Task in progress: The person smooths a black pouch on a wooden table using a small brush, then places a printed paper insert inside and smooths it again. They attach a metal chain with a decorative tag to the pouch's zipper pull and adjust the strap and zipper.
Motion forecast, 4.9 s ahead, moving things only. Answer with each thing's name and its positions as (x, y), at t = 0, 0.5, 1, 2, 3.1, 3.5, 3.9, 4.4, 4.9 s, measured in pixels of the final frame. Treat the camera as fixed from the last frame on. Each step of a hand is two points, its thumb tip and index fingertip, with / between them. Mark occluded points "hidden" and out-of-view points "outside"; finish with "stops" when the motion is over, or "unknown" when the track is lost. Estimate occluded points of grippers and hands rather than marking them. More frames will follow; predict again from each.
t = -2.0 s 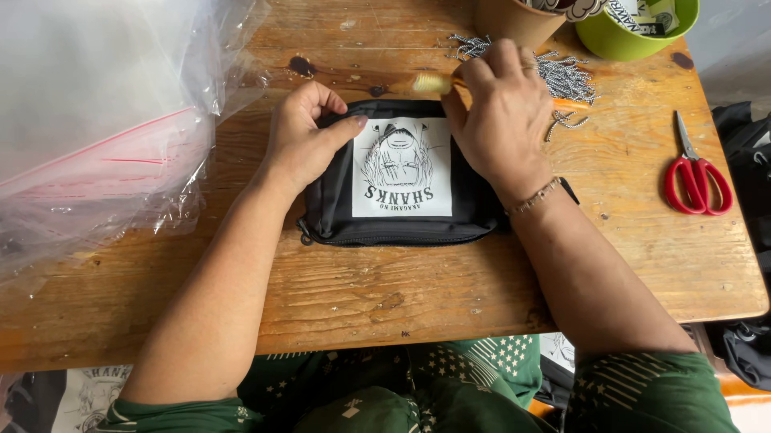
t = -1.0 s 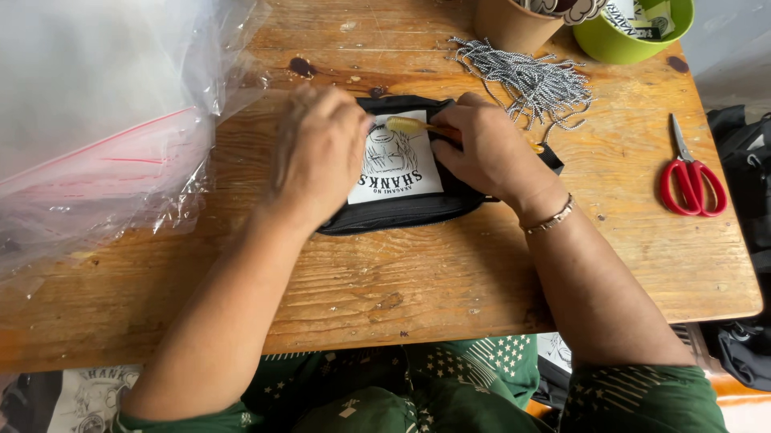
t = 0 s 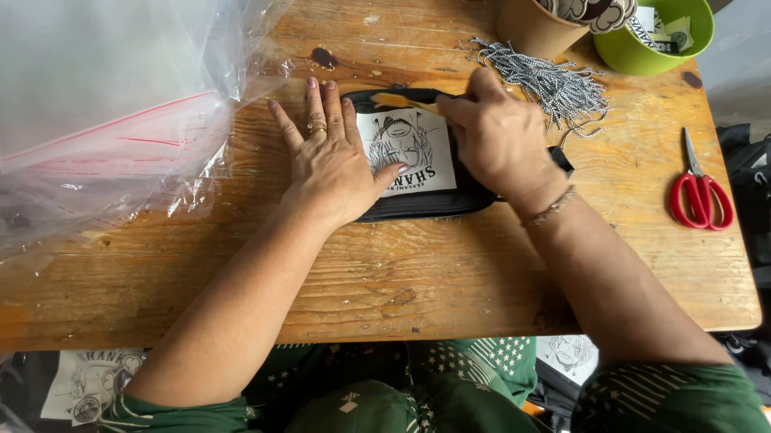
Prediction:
black pouch with white printed patch: (407, 153) (407, 152) (407, 153) (415, 159) (414, 156) (416, 153) (415, 150) (419, 152) (423, 152)
orange toothbrush: (443, 111) (435, 131) (464, 131) (575, 142) (425, 163) (437, 127) (444, 159) (461, 197) (480, 198)
left hand: (406, 163)/(343, 98) (408, 165)/(344, 96) (413, 160)/(346, 95) (410, 166)/(353, 98) (339, 119)/(361, 99) (328, 121)/(358, 90) (326, 118)/(356, 89) (379, 113)/(375, 87) (417, 166)/(391, 111)
right hand: (449, 109)/(438, 108) (442, 141)/(419, 127) (483, 147)/(450, 125) (600, 141)/(570, 129) (444, 162)/(421, 157) (446, 135)/(427, 126) (447, 165)/(429, 156) (487, 213)/(444, 192) (508, 209)/(476, 188)

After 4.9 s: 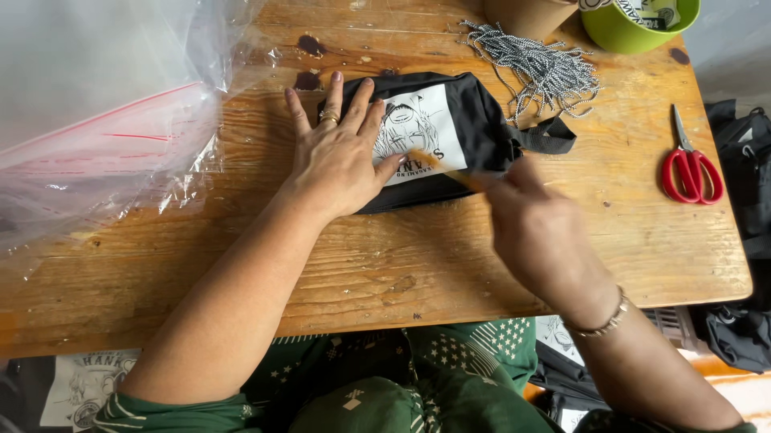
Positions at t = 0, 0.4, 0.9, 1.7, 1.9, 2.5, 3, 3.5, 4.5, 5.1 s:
black pouch with white printed patch: (414, 140) (401, 133) (397, 133) (375, 166) (381, 166) (400, 153) (400, 158) (400, 155) (409, 158) (409, 158)
orange toothbrush: (473, 183) (475, 150) (646, 133) (556, 136) (571, 144) (611, 128) stops
black-and-white twisted cord: hidden hidden hidden hidden hidden hidden hidden (555, 78) (507, 89) (493, 100)
left hand: (409, 153)/(381, 99) (414, 152)/(366, 91) (352, 105)/(320, 65) (341, 123)/(335, 76) (348, 122)/(339, 78) (363, 112)/(343, 84) (355, 108)/(326, 89) (358, 101)/(331, 78) (462, 94)/(451, 104) (473, 96)/(466, 106)
right hand: (502, 193)/(469, 173) (500, 165)/(464, 139) (661, 156)/(651, 135) (575, 147)/(558, 128) (597, 150)/(576, 141) (590, 8)/outside (507, 106)/(553, 98) (559, 73)/(563, 77) (558, 101)/(555, 92) (514, 91)/(496, 54)

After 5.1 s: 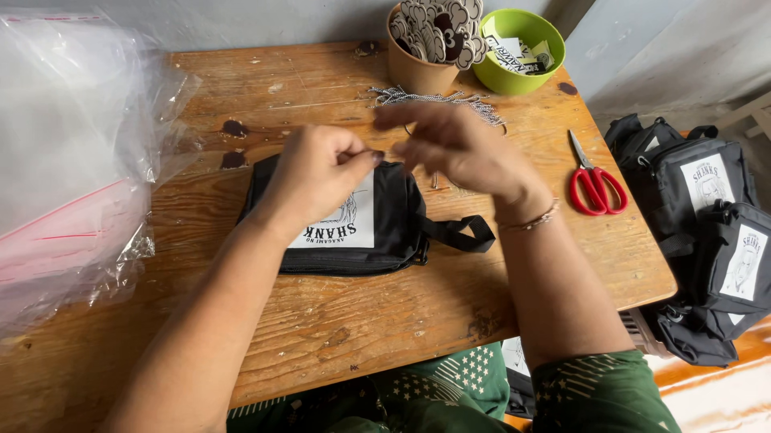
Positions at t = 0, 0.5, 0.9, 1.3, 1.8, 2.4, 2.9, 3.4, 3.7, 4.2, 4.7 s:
black-and-white twisted cord: (390, 158) (442, 95) hidden hidden hidden (433, 126) hidden hidden hidden hidden (369, 159)
skull-and-crossbones tag: hidden hidden hidden hidden (455, 39) (382, 71) (343, 175) (348, 180) (351, 185) (364, 202) (353, 178)
left hand: (376, 155)/(373, 165) (399, 77)/(390, 89) (437, 24)/outside (457, 32)/outside (451, 31)/(454, 20) (358, 52)/(358, 19) (325, 166)/(336, 149) (326, 169)/(344, 162) (349, 167)/(355, 170) (357, 170)/(351, 180) (346, 171)/(325, 133)
right hand: (399, 150)/(381, 121) (457, 96)/(454, 104) (459, 133)/(437, 131) (463, 129)/(437, 136) (461, 132)/(437, 138) (464, 122)/(441, 117) (381, 152)/(363, 140) (374, 165)/(365, 142) (362, 172)/(374, 159) (366, 181)/(371, 167) (373, 159)/(380, 163)

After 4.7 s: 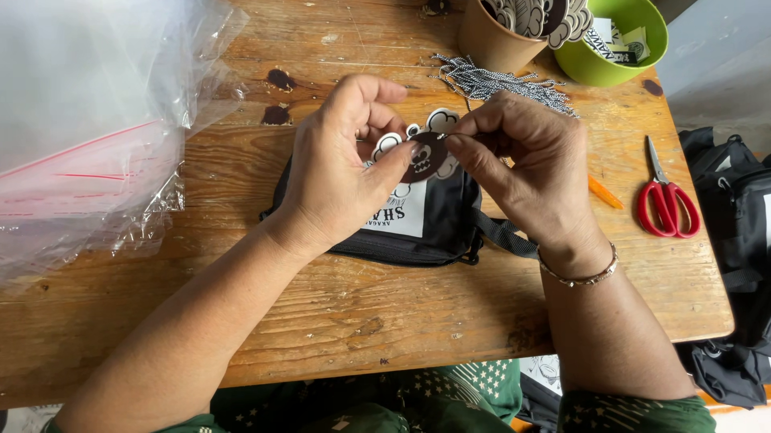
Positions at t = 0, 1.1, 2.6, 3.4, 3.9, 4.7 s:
black-and-white twisted cord: (443, 137) (439, 136) (430, 150) (432, 133) (442, 138) (442, 153)
skull-and-crossbones tag: (420, 156) (413, 171) (427, 186) (446, 174) (446, 171) (449, 196)
left hand: (412, 147)/(398, 98) (418, 151)/(442, 127) (419, 151)/(434, 148) (412, 126)/(415, 137) (410, 121)/(407, 129) (437, 141)/(432, 150)
right hand: (448, 137)/(455, 143) (453, 139)/(454, 153) (432, 155)/(439, 153) (452, 136)/(451, 125) (483, 149)/(479, 149) (445, 155)/(450, 145)

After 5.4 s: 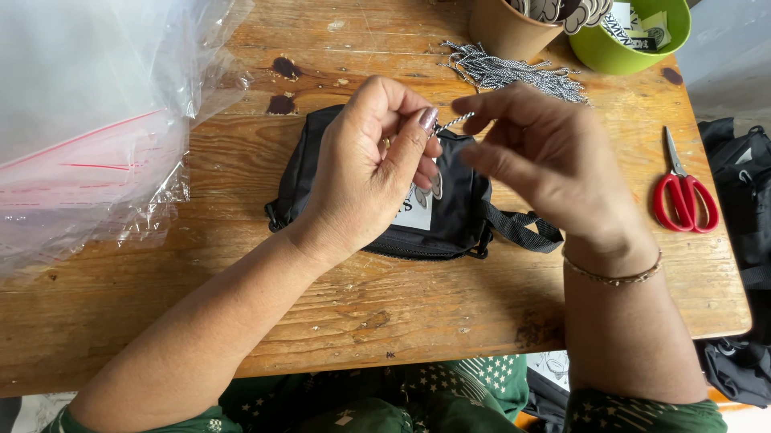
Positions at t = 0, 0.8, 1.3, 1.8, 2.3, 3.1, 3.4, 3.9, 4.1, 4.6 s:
black pouch with white printed patch: (388, 184) (388, 184) (383, 185) (418, 181) (435, 175) (440, 159) (448, 168) (444, 165) stops
black-and-white twisted cord: (448, 124) (451, 142) hidden hidden hidden hidden hidden hidden hidden hidden
skull-and-crossbones tag: (431, 178) (429, 200) (519, 94) (460, 136) (453, 136) (438, 136) (442, 142) (447, 152) (435, 149) (435, 156)
left hand: (431, 115)/(426, 121) (444, 130)/(441, 132) (332, 203)/(267, 191) (354, 155)/(352, 101) (395, 151)/(385, 89) (389, 162)/(384, 117) (406, 174)/(397, 129) (390, 176)/(388, 145) (369, 164)/(373, 149) (372, 173)/(358, 153)
right hand: (465, 158)/(458, 112) (442, 148)/(455, 177) (461, 124)/(463, 144) (414, 153)/(419, 160) (425, 144)/(421, 149) (415, 176)/(413, 152) (449, 142)/(447, 151) (438, 145)/(448, 177) (434, 151)/(441, 182) (423, 154)/(426, 181)

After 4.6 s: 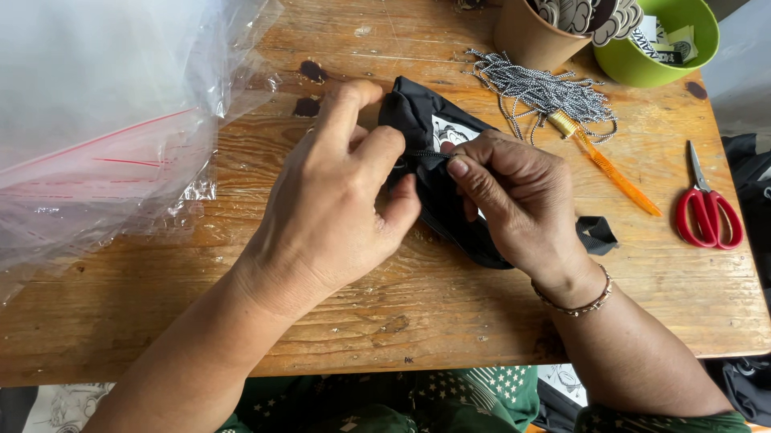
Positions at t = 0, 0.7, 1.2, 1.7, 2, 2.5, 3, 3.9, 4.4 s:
black pouch with white printed patch: (467, 174) (468, 183) (385, 230) (444, 213) (445, 213) (424, 229) (448, 221) stops
black-and-white twisted cord: hidden hidden (454, 160) (467, 150) (475, 141) (472, 175) (477, 165) hidden hidden
skull-and-crossbones tag: (464, 162) (462, 153) (437, 208) (471, 198) (475, 187) (474, 227) (484, 211) (474, 213) (473, 210)
left hand: (403, 177)/(390, 158) (382, 146)/(376, 134) (350, 135)/(364, 105) (394, 119)/(380, 108) (399, 119)/(392, 107) (418, 126)/(409, 120) (387, 131)/(411, 131) (409, 144)/(401, 137) (413, 141)/(405, 147)
right hand: (452, 160)/(453, 188) (420, 168)/(422, 184) (463, 159)/(454, 169) (470, 124)/(470, 142) (473, 118)/(477, 128) (470, 155)/(461, 158) (475, 141)/(469, 140) (450, 149)/(445, 145) (454, 148)/(448, 144)

